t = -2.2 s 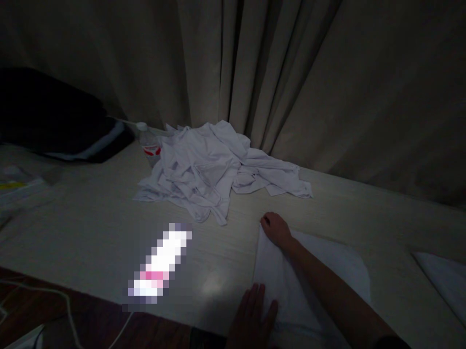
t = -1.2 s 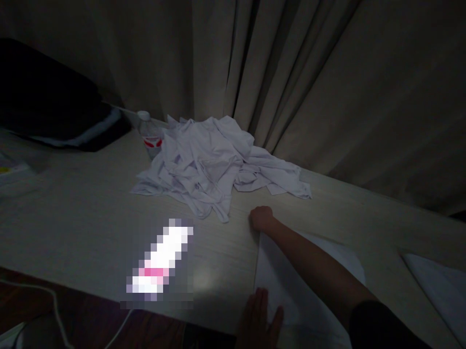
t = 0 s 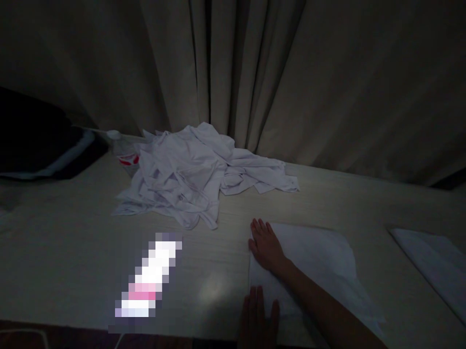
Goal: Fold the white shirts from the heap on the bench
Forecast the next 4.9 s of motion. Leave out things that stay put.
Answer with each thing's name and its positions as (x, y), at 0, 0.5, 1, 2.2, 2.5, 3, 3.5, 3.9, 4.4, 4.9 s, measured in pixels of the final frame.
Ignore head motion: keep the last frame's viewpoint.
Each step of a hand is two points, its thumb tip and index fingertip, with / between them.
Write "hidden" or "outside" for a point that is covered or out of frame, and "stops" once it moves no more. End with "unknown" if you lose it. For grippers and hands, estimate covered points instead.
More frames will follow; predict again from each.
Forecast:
left hand: (267, 319)/(275, 301) (269, 323)/(280, 303) (271, 265)/(274, 249) (284, 246)/(273, 227) (287, 250)/(276, 228) (303, 299)/(300, 263) (307, 306)/(301, 263) (295, 249)/(288, 229) (291, 251)/(283, 228) (298, 283)/(290, 246)
right hand: (250, 240)/(250, 224) (248, 240)/(251, 222) (278, 234)/(278, 218) (314, 243)/(315, 227) (327, 246)/(329, 230) (326, 254)/(326, 234) (337, 307)/(343, 279) (321, 258)/(323, 237) (307, 252)/(308, 234) (306, 274)/(306, 251)

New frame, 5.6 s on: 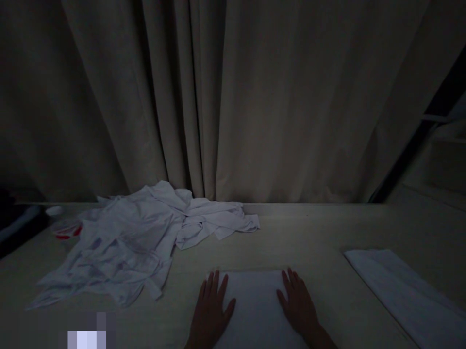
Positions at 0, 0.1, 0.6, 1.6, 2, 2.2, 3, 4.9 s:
folded white shirt: (253, 312) (253, 312) (253, 312) outside (231, 345) outside (237, 321) (241, 304)
left hand: (230, 300)/(227, 276) (231, 302)/(225, 278) outside/(225, 318) (206, 288)/(200, 301) (189, 289)/(184, 300) (163, 325)/(156, 348) outside/(209, 338) outside/(213, 313)
right hand: (277, 291)/(283, 273) (277, 293)/(284, 274) outside/(280, 324) (281, 324)/(282, 297) outside/(270, 314) outside/(260, 320) (261, 341)/(249, 309) (257, 252)/(259, 244)

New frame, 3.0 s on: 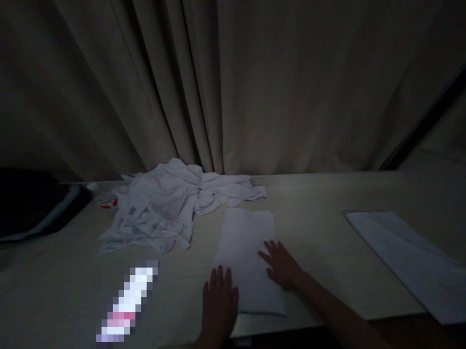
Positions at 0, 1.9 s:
left hand: (231, 290)/(229, 271) (234, 278)/(230, 256)
right hand: (269, 274)/(259, 254) (264, 215)/(266, 209)

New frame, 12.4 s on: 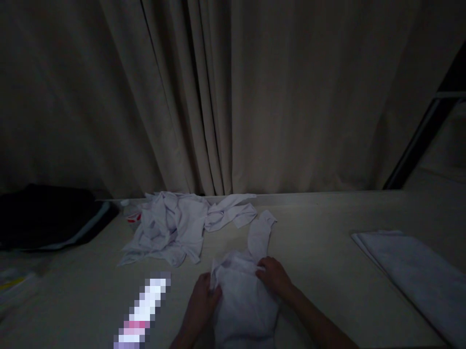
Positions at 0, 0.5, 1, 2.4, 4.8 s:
white collared shirt: (246, 296) (256, 330) outside outside outside
left hand: (220, 285)/(219, 278) (225, 300)/(228, 302) (211, 338)/(215, 316) outside (42, 172)/(90, 177)
right hand: (260, 272)/(258, 269) (291, 298)/(293, 280) (293, 297)/(291, 299) outside outside

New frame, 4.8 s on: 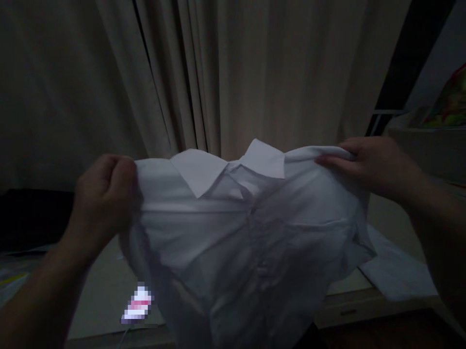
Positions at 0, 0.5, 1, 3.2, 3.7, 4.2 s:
white collared shirt: (251, 252) (260, 277) (247, 226) (259, 262) (259, 254) (258, 253)
right hand: (319, 158)/(336, 167) (368, 218)/(387, 208) (297, 189)/(308, 189) unknown

